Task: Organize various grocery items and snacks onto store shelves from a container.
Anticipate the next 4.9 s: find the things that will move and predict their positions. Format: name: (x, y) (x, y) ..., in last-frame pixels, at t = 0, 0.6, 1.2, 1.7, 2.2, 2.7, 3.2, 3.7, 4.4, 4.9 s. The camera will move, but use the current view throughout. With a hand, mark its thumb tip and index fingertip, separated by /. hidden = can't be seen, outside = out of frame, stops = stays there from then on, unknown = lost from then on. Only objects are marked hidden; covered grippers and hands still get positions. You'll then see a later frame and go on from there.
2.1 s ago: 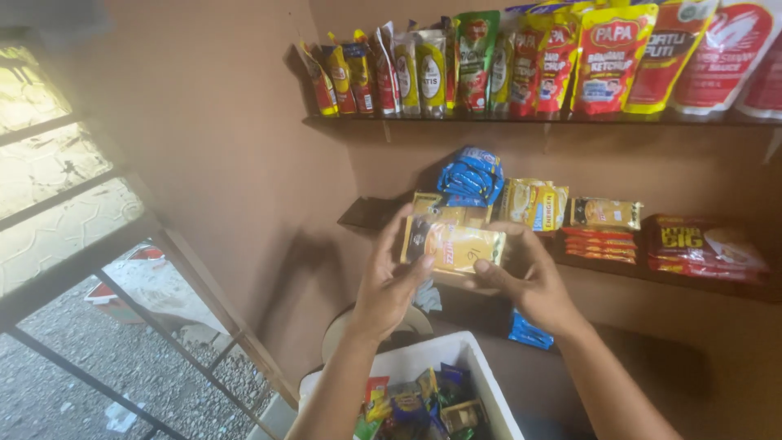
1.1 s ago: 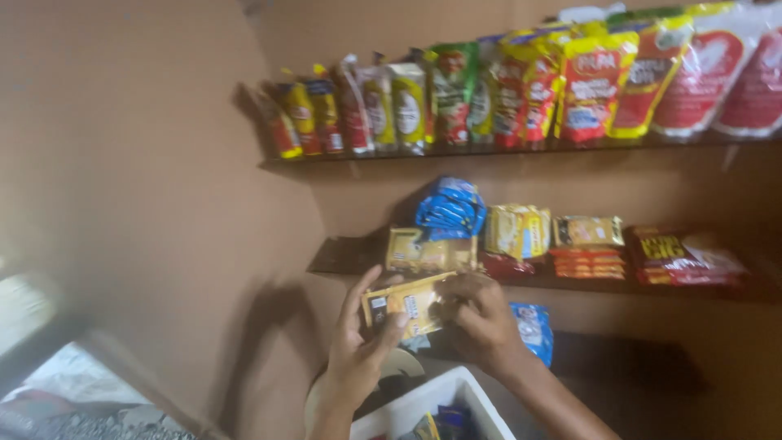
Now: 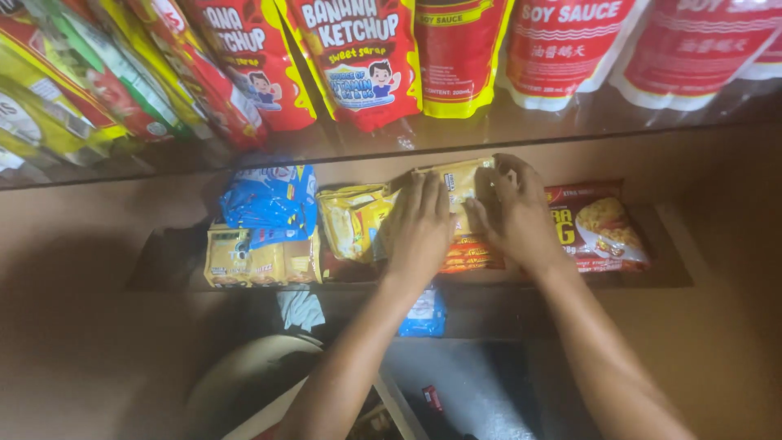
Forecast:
gold coffee twin sachet: (457, 189) (459, 208) (480, 229) stops
left hand: (456, 218)/(440, 179) (471, 236)/(450, 181) (387, 386)/(378, 366) outside outside outside outside outside outside outside
right hand: (472, 203)/(489, 170) (469, 204)/(466, 179) (378, 364)/(371, 359) outside outside outside outside/(359, 426) outside/(362, 437) outside outside

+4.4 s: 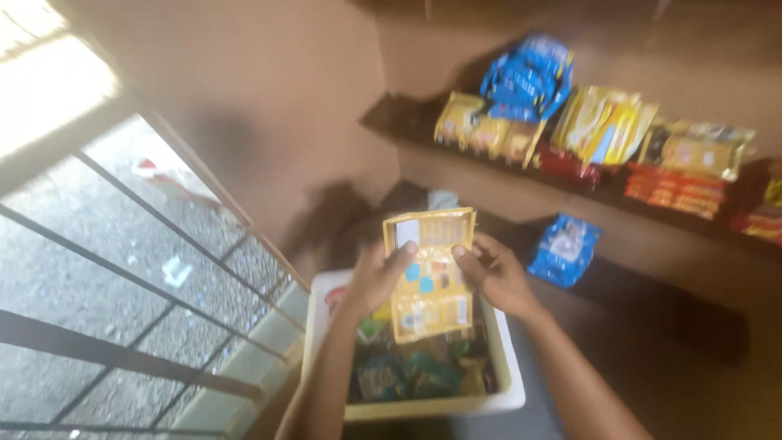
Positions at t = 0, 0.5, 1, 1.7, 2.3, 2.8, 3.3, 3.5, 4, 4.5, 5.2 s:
gold coffee twin sachet: (430, 274) (443, 231) (435, 227) (384, 168) (403, 195) (590, 177) (715, 123) (699, 145) (699, 140) (722, 143) (722, 143)
left hand: (413, 247)/(416, 241) (388, 209)/(422, 193) (404, 214)/(418, 187) (349, 168)/(361, 127) (375, 193)/(386, 181) (576, 185)/(558, 137) (687, 132)/(691, 93) (684, 144)/(672, 123) (677, 158)/(682, 128) (578, 226)/(579, 215) (452, 362)/(451, 354)
right hand: (457, 254)/(448, 247) (499, 211)/(476, 173) (496, 229)/(513, 131) (454, 215)/(406, 193) (428, 220)/(456, 172) (643, 187)/(673, 160) (736, 131)/outside (729, 142)/(751, 130) (713, 151)/(740, 126) (597, 222)/(596, 215) (476, 360)/(478, 345)

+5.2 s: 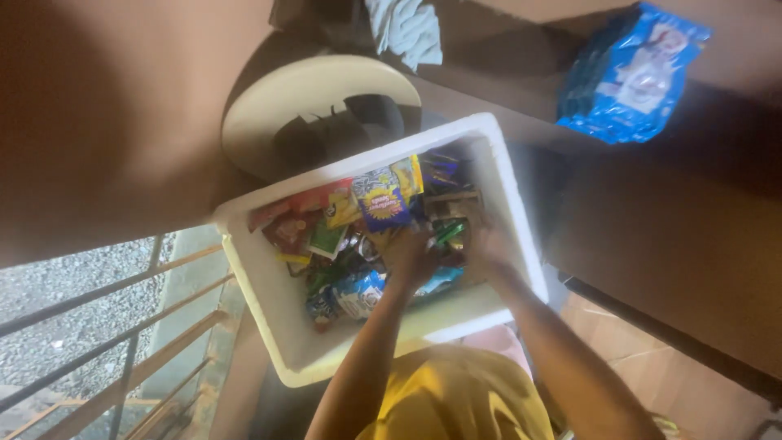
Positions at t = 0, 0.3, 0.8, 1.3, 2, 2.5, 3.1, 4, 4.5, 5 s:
gold coffee twin sachet: (452, 205) (453, 216) (445, 222) (457, 241) outside hidden hidden hidden hidden hidden
left hand: (445, 249)/(440, 235) (454, 251)/(446, 235) (460, 238)/(456, 230) (452, 249)/(448, 237) outside/(560, 369) unknown
right hand: (468, 229)/(468, 207) (464, 225)/(460, 212) (470, 252)/(469, 236) (476, 290)/(469, 261) outside unknown

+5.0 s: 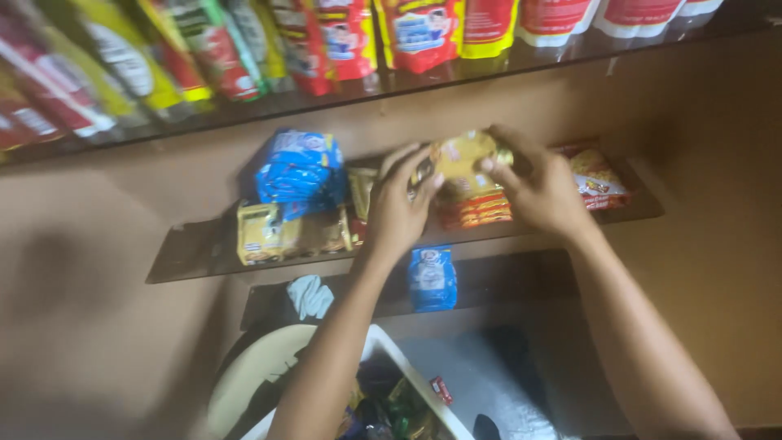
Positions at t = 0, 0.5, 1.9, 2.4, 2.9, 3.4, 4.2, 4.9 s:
left hand: (438, 176)/(426, 146) (457, 154)/(451, 131) outside outside outside outside outside outside/(258, 433)
right hand: (480, 165)/(487, 128) (485, 142)/(489, 122) outside outside outside outside/(331, 431) (373, 413)/(365, 418) (354, 436)/(343, 415)

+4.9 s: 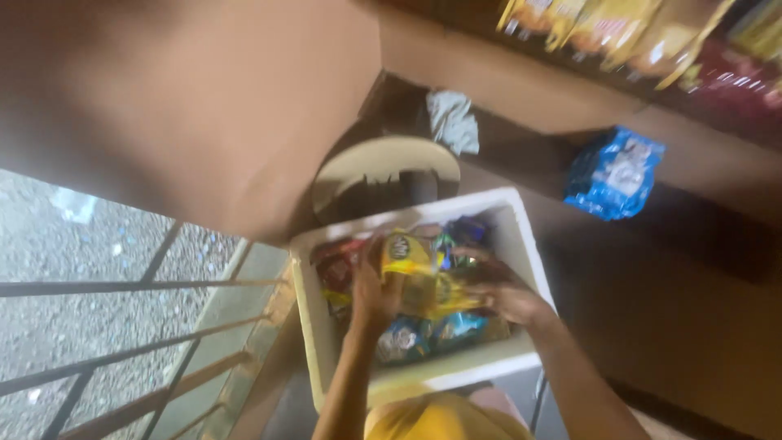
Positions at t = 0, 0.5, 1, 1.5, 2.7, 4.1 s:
yellow Tang sachet strip: (422, 276) (506, 296) (667, 354) (646, 410) (580, 330) outside
left hand: (399, 280)/(389, 235) (535, 277)/(499, 227) outside/(766, 168) outside/(777, 231) unknown
right hand: (474, 286)/(460, 260) (602, 214)/(573, 196) outside unknown

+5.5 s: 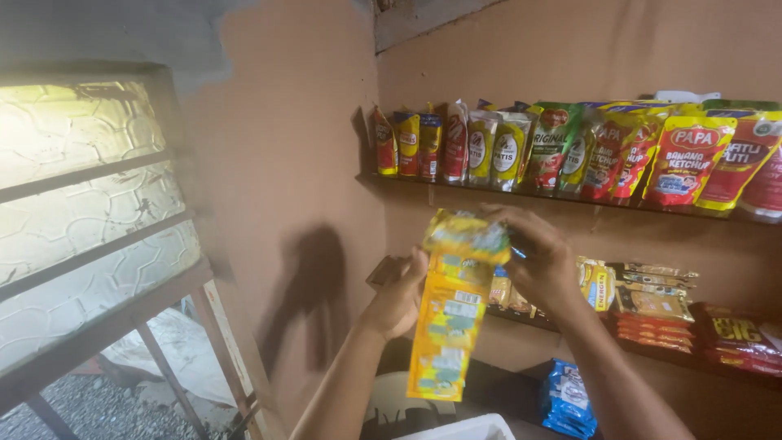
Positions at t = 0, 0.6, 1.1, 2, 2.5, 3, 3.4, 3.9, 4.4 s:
yellow Tang sachet strip: (452, 306) (468, 277) (502, 280) (474, 250) (467, 278) (501, 352) (616, 347) (749, 320) (734, 317)
left hand: (422, 256)/(456, 252) (472, 259)/(457, 218) (455, 233)/(506, 241) (464, 250)/(468, 237) (476, 293)/(466, 249) (482, 318)/(486, 312) (606, 342)/(604, 338) (762, 312)/(719, 285) (761, 334)/(743, 310)
right hand: (495, 249)/(489, 219) (501, 247)/(499, 215) (535, 258)/(531, 230) (495, 292)/(485, 276) (477, 301)/(477, 260) (504, 380)/(512, 297) (623, 372)/(629, 306) (753, 351)/(774, 302) (740, 350)/(744, 315)

